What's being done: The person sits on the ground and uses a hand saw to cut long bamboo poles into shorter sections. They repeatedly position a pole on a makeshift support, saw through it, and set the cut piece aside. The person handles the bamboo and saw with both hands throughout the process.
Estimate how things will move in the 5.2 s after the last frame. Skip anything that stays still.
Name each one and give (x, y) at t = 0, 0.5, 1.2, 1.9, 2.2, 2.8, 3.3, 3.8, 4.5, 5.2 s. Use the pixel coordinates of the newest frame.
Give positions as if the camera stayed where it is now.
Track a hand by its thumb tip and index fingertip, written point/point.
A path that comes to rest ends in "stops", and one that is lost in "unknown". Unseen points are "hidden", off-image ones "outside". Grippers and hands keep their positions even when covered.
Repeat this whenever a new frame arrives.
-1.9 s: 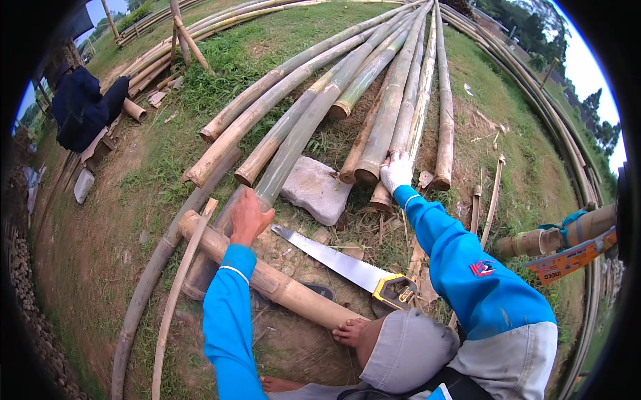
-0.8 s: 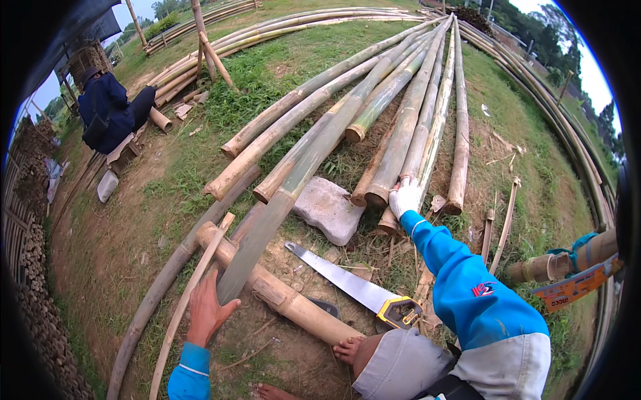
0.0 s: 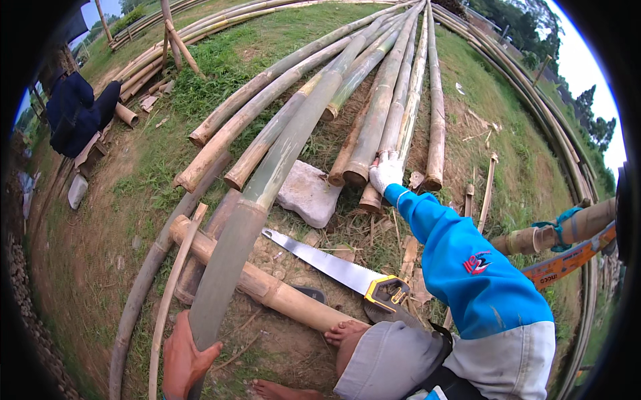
long green bamboo pole: (272, 172) (266, 179) (263, 181) (260, 212) (247, 228) (258, 232) (265, 242) (260, 243) (270, 270) (222, 361)
left hand: (217, 347)/(190, 312) (214, 339)/(189, 309) (210, 345)/(182, 316) (212, 394)/(186, 370) outside (255, 367)/(240, 370) (255, 384)/(251, 390) (257, 377)/(252, 381) outside outside
right hand: (377, 162)/(383, 152) (374, 168)/(379, 155) (379, 164)/(385, 154) (301, 120)/(293, 126) (254, 195)/(248, 198) (302, 123)/(292, 131) (271, 207)/(261, 215) (276, 194)/(267, 198) (274, 209)/(269, 215) (287, 181)/(276, 190)

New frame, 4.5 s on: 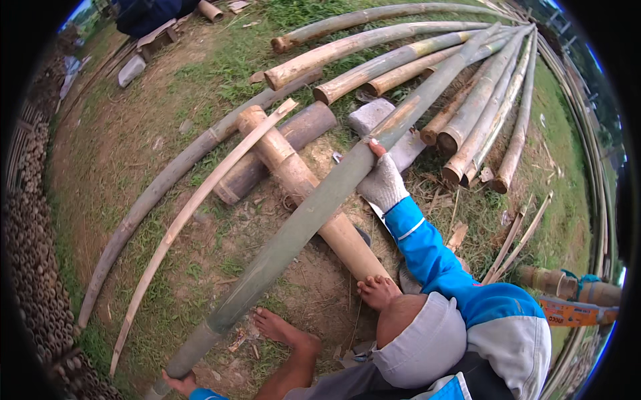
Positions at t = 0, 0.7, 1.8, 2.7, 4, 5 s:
long green bamboo pole: (325, 200) (237, 275) (234, 266) (237, 276) (359, 163) (320, 195)
thin pale split bamboo strip: (180, 222) (180, 222) (177, 223) (206, 269) (248, 247) (238, 241)
left hand: (165, 360)/(174, 350) (172, 330)/(179, 318) (166, 259)/(158, 244) (197, 296)/(197, 277) (231, 297)/(213, 269) (227, 300)/(211, 265)
right hand: (372, 140)/(361, 145) (393, 122)/(372, 126) (359, 187)/(351, 178) (305, 206)/(288, 193) (308, 211)/(297, 203) (346, 166)/(343, 150)

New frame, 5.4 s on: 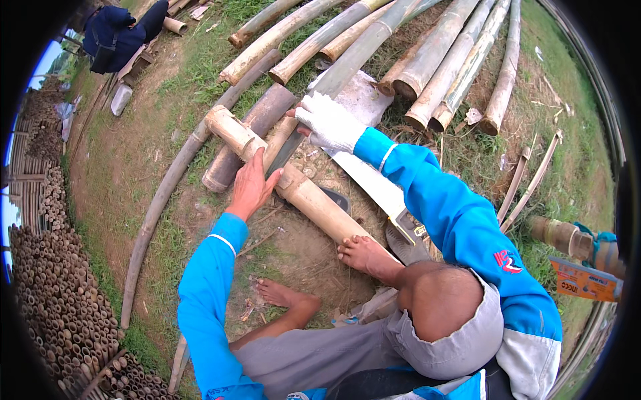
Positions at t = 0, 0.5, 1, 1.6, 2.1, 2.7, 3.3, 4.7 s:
long green bamboo pole: (288, 148) (305, 116) (322, 90) (331, 84) (303, 121) (296, 136) (291, 141) (284, 145)
thin pale split bamboo strip: (238, 195) (227, 222) (232, 207) (229, 225) (218, 249) (218, 253) (214, 258) (191, 256)
hand saw with yellow and black handle: (379, 190) (374, 188) (386, 194) (429, 156) (322, 116) (327, 133) (305, 122) (318, 129)
left hand: (280, 176)/(260, 150) (280, 173)/(258, 149) (277, 172)/(257, 146) (283, 169)/(263, 146) (282, 169)/(262, 146) (283, 169)/(264, 145) (283, 170)/(264, 147) (273, 186)/(252, 166)
right hand: (300, 132)/(292, 116) (413, 252)/(419, 232) (420, 246)/(419, 227) (494, 242)/(496, 212) (375, 150)/(368, 143) (370, 172)/(359, 140) (350, 162)/(338, 132) (363, 169)/(353, 137)

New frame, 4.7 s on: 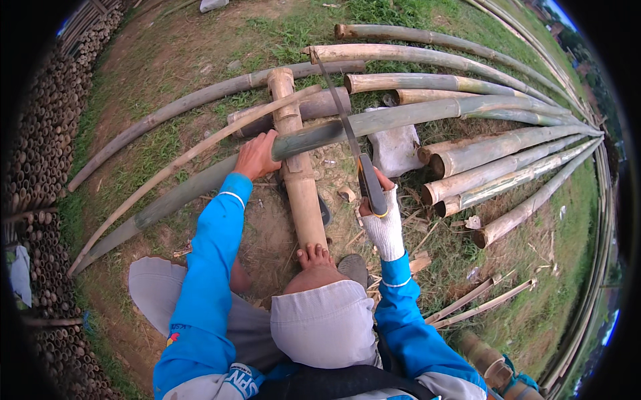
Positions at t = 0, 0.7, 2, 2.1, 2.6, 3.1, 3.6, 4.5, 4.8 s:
hand saw with yellow and black handle: (354, 145) (348, 145) (362, 211) (370, 227) (367, 211) (349, 163) (352, 131) (359, 168) (363, 182)
right hand: (365, 199)/(375, 170) (361, 210)/(371, 178) (369, 265)/(381, 243) (379, 294)/(391, 277) (374, 278)/(386, 256) (364, 234)/(376, 204) (360, 191)/(372, 163) (365, 231)/(376, 204) (374, 242)/(388, 218)

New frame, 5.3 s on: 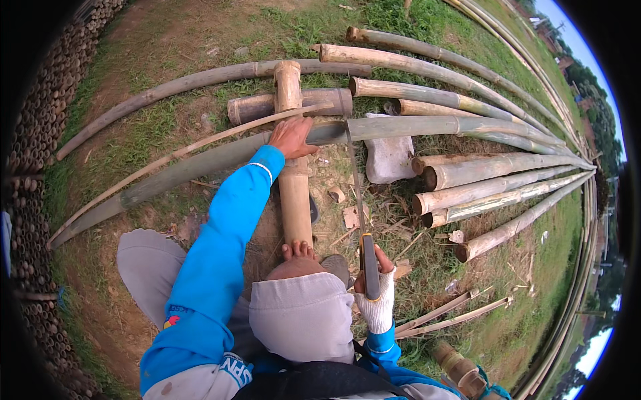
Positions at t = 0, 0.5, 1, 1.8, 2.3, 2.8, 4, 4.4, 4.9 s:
hand saw with yellow and black handle: (360, 205) (358, 155) (357, 145) (360, 189) (356, 144) (359, 152) (360, 151) (357, 182) (371, 225)
right hand: (360, 278)/(379, 248) (366, 219)/(377, 188) (363, 207)/(377, 177) (367, 252)/(380, 224) (361, 205)/(371, 178) (367, 213)/(378, 184) (362, 208)/(373, 181) (361, 238)/(375, 208) (380, 288)/(392, 265)

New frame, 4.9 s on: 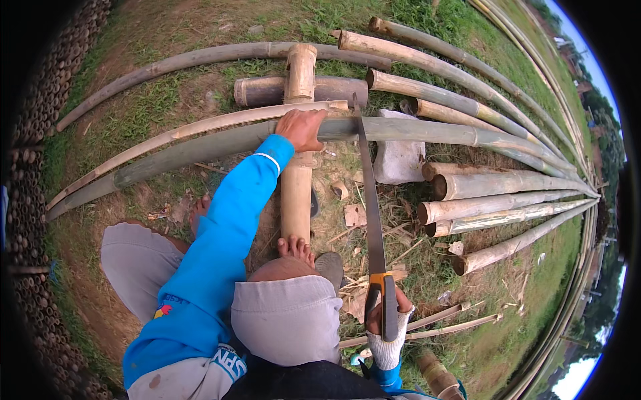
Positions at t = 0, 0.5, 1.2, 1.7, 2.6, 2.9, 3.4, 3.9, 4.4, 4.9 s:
hand saw with yellow and black handle: (374, 230) (371, 247) (367, 231) (365, 233) (367, 157) (364, 229) (360, 188) (360, 148) (362, 173) (363, 192)
right hand: (374, 296)/(389, 274) (366, 318)/(382, 298) (370, 293)/(384, 271) (364, 297)/(378, 278) (363, 220)/(377, 196) (358, 299)/(370, 279) (358, 250)/(373, 228) (360, 210)/(377, 182) (359, 233)/(374, 206) (357, 250)/(378, 222)

